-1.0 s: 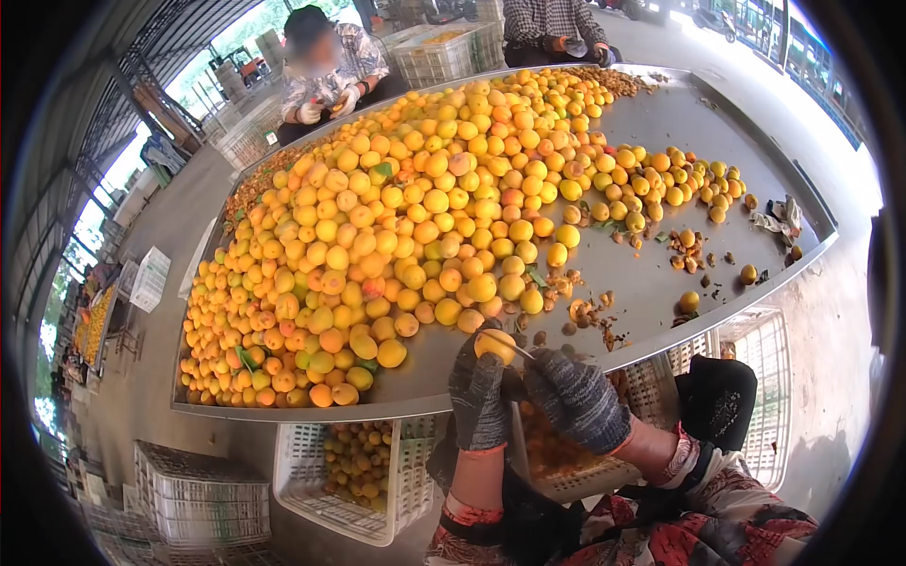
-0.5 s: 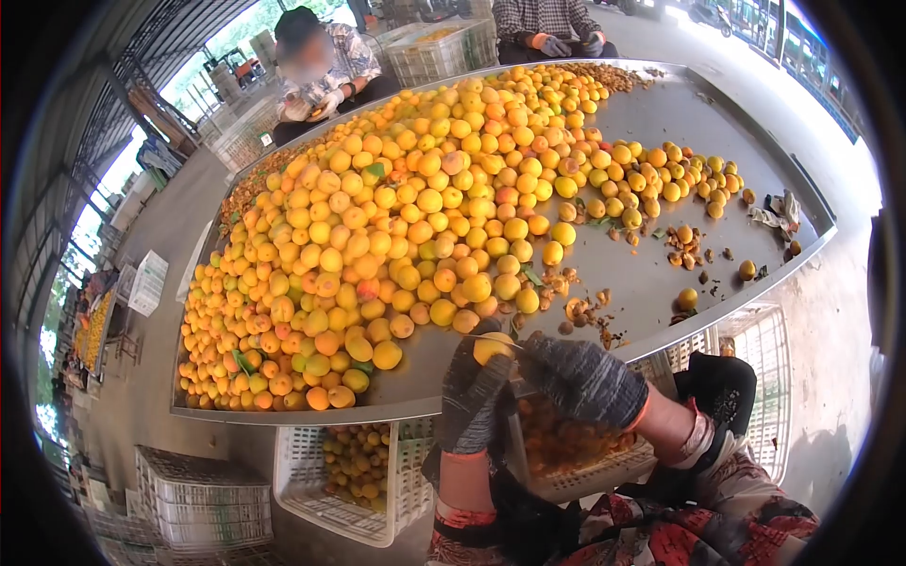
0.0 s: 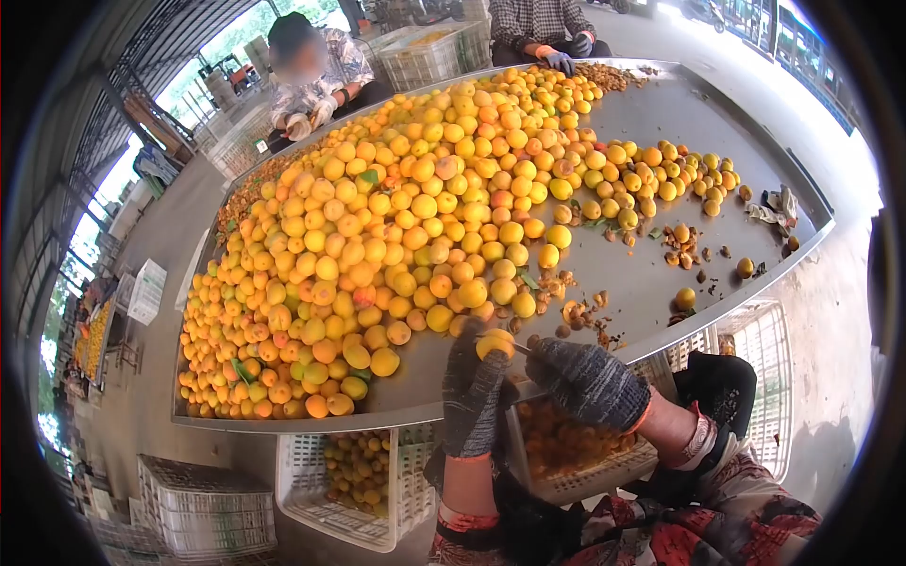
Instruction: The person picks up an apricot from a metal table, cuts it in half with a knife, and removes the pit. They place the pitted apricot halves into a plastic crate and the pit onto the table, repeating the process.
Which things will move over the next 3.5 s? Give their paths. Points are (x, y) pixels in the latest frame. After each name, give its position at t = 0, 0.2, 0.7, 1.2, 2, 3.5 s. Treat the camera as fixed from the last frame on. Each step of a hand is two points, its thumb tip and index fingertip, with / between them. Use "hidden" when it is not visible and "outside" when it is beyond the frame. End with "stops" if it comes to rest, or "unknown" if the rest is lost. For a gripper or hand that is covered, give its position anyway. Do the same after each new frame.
curved knife with red handle: (527, 351) (525, 355) (508, 356) (532, 348) (597, 347) (626, 311)
yellow-orange apricot: (494, 345) (499, 345) (489, 352) (515, 365) (506, 368) (565, 391)
apricot half: hidden hidden hidden hidden (569, 354) (596, 338)
left hand: (488, 352)/(493, 338) (502, 356)/(499, 343) (494, 352)/(495, 348) (500, 362)/(511, 353) (506, 356)/(509, 350) (566, 392)/(567, 378)
right hand: (551, 389)/(531, 360) (535, 396)/(521, 364) (532, 399)/(514, 378) (524, 396)/(514, 335) (590, 367)/(572, 340) (601, 328)/(592, 322)

